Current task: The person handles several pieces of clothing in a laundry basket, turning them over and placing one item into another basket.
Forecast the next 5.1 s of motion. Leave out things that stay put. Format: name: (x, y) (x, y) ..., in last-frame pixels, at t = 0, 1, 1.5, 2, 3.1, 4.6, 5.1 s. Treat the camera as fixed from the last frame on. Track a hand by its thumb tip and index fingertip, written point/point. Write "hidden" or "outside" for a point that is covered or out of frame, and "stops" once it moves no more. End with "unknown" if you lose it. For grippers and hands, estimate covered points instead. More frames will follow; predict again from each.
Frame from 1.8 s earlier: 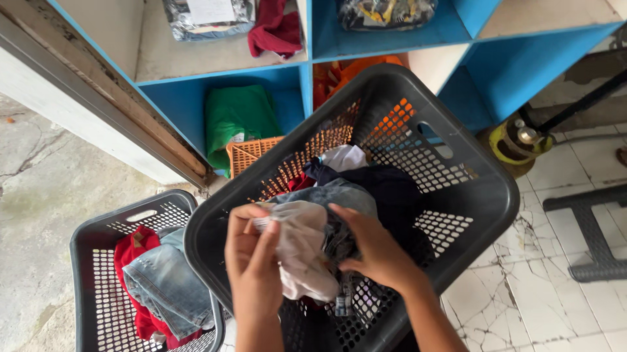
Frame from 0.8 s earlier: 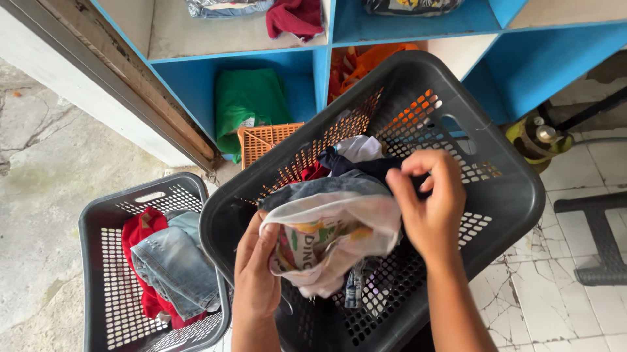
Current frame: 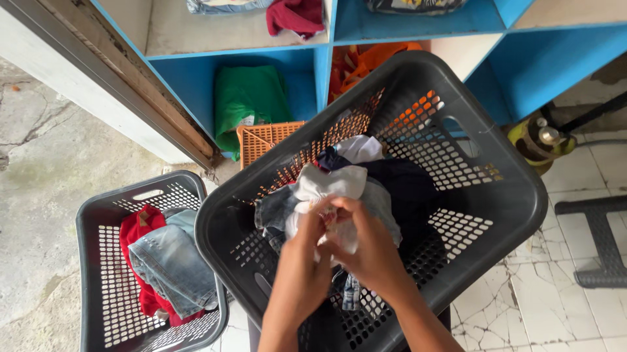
white dinosaur-print child's pants: (329, 203) (341, 230) (347, 231) (363, 253) (324, 259) (319, 240) (374, 251)
left hand: (330, 244)/(326, 196) (275, 224)/(278, 202) (312, 225)/(330, 226) (329, 254)/(339, 243) (272, 229)/(293, 223) (315, 243)/(300, 222) (358, 247)/(348, 230)
right hand: (324, 237)/(334, 201) (399, 214)/(397, 192) (347, 247)/(347, 228) (384, 218)/(383, 220) (354, 252)/(355, 249) (348, 235)/(356, 232) (399, 231)/(404, 235)

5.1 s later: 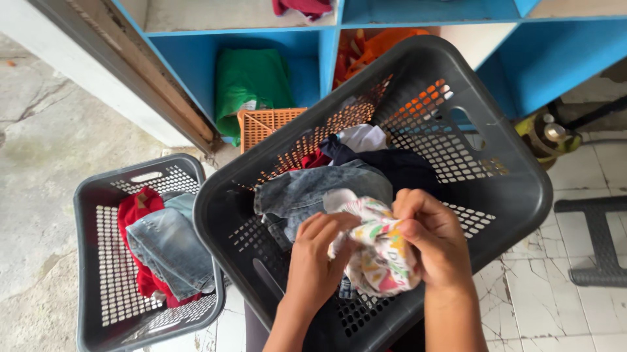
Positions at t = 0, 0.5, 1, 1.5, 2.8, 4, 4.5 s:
white dinosaur-print child's pants: (377, 244) (336, 230) (327, 234) (358, 225) (389, 197) (331, 205) (322, 190)
left hand: (361, 241)/(351, 223) (297, 215)/(312, 226) (286, 218)/(306, 206) (322, 230)/(300, 210) (360, 237)/(314, 189) (295, 191)/(309, 183) (281, 164)/(276, 138)
right hand: (405, 225)/(409, 229) (353, 243)/(369, 233) (348, 223)/(360, 212) (423, 215)/(410, 218) (412, 196)/(410, 193) (343, 212)/(352, 192) (364, 239)/(368, 228)

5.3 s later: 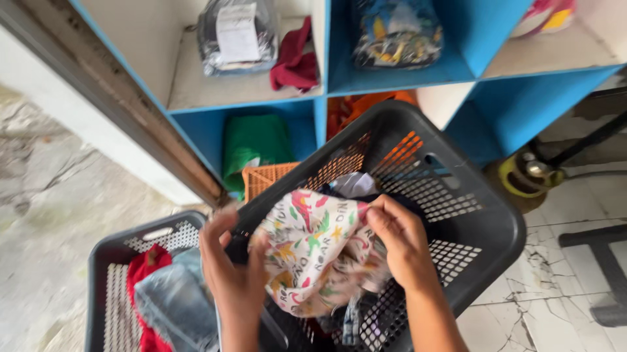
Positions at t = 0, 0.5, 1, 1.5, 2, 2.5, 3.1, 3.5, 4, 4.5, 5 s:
white dinosaur-print child's pants: (318, 252) (357, 271) (328, 262) (358, 265) (381, 245) (342, 273) (383, 249) (317, 246) (353, 270) (326, 274) (361, 273)
left hand: (267, 231)/(241, 216) (311, 255)/(315, 245) (290, 226)/(301, 221) (289, 217)/(287, 207) (335, 259)/(327, 228) (302, 211)/(322, 219) (347, 269)/(349, 257) (344, 256)/(310, 217) (328, 260)/(335, 250) (306, 233)/(325, 232) (320, 248)/(299, 233)
right hand: (372, 213)/(366, 224) (394, 211)/(398, 217) (353, 253)/(357, 243) (441, 237)/(442, 232) (470, 216)/(476, 212) (342, 261)/(357, 255) (416, 198)/(445, 168) (337, 255)/(344, 226) (372, 246)/(362, 221) (340, 278)/(349, 221) (384, 239)/(361, 228)

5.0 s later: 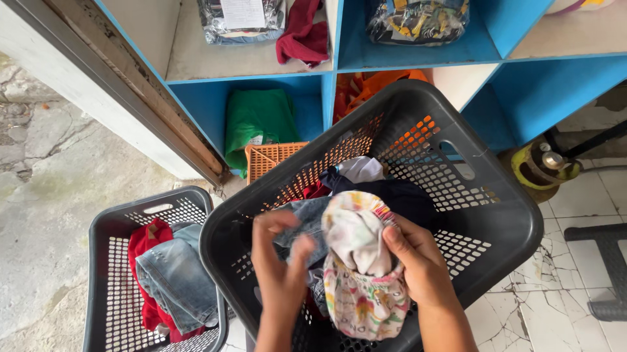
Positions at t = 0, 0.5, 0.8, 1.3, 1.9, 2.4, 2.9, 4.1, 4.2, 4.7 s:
white dinosaur-print child's pants: (362, 264) (336, 253) (327, 246) (305, 227) (328, 238) (365, 224) (356, 240) (376, 252) (384, 246) (327, 238)
left hand: (319, 239)/(298, 222) (276, 225)/(301, 235) (301, 226)/(325, 229) (257, 221)/(279, 213) (312, 233)/(286, 200) (321, 255)/(310, 229) (343, 250)/(339, 242) (338, 267)/(322, 235) (336, 267)/(324, 252) (350, 258)/(332, 219)
right hand: (389, 229)/(364, 216) (379, 227)/(381, 213) (346, 265)/(355, 245) (324, 274)/(332, 265) (342, 235)/(347, 234) (437, 220)/(423, 215) (404, 231)/(394, 237) (451, 215)/(433, 232) (471, 199)/(450, 211) (355, 244)/(376, 247)

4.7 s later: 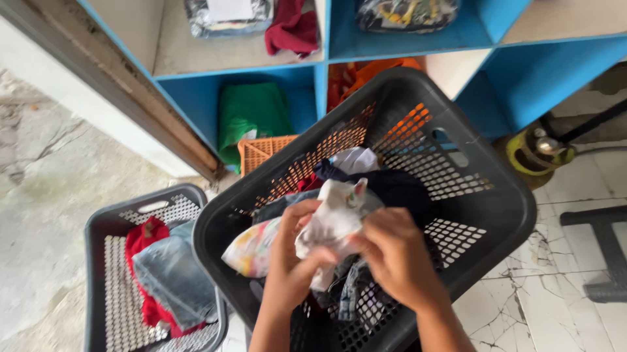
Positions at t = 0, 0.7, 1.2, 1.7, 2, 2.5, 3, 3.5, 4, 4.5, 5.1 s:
white dinosaur-print child's pants: (318, 230) (399, 215) (329, 239) (370, 252) (376, 243) (324, 244) (317, 244) (321, 239) (367, 223) (366, 227) (355, 244)
left hand: (341, 248)/(322, 210) (296, 229)/(301, 218) (292, 232)/(309, 221) (359, 252)/(322, 211) (313, 232)/(318, 227) (291, 223)/(313, 216) (270, 233)/(283, 220) (322, 253)/(312, 251) (303, 240)/(312, 233) (341, 266)/(329, 227) (321, 256)/(320, 222)
right hand: (347, 235)/(368, 237) (522, 181)/(506, 184) (355, 233)/(355, 213) (396, 207)/(388, 218) (461, 195)/(448, 198) (339, 248)/(339, 234) (361, 224)/(361, 223) (351, 252)/(353, 213) (421, 243)/(413, 208) (417, 214)/(434, 182) (394, 236)/(383, 219)

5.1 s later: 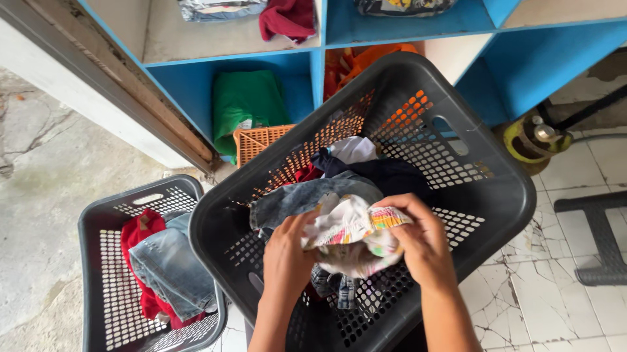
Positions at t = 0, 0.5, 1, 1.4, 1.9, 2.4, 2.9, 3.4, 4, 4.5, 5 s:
white dinosaur-print child's pants: (351, 235) (330, 248) (351, 239) (359, 225) (330, 239) (311, 232) (331, 249) (358, 225) (332, 224) (333, 238) (339, 223)
left hand: (316, 247)/(315, 212) (292, 228)/(316, 221) (317, 221)/(307, 212) (340, 241)/(327, 236) (289, 219)/(298, 227) (260, 210)/(279, 204) (287, 215)/(293, 225) (343, 246)/(316, 233) (273, 230)/(290, 223) (254, 221)/(264, 218) (338, 254)/(314, 205)
right hand: (390, 226)/(380, 210) (357, 253)/(361, 209) (389, 213)/(367, 202) (388, 208)/(376, 203) (358, 248)/(369, 217) (344, 284)/(346, 270) (369, 237)/(367, 229) (417, 219)/(402, 210) (389, 222)/(390, 231) (417, 200)/(410, 201) (353, 228)/(350, 209)

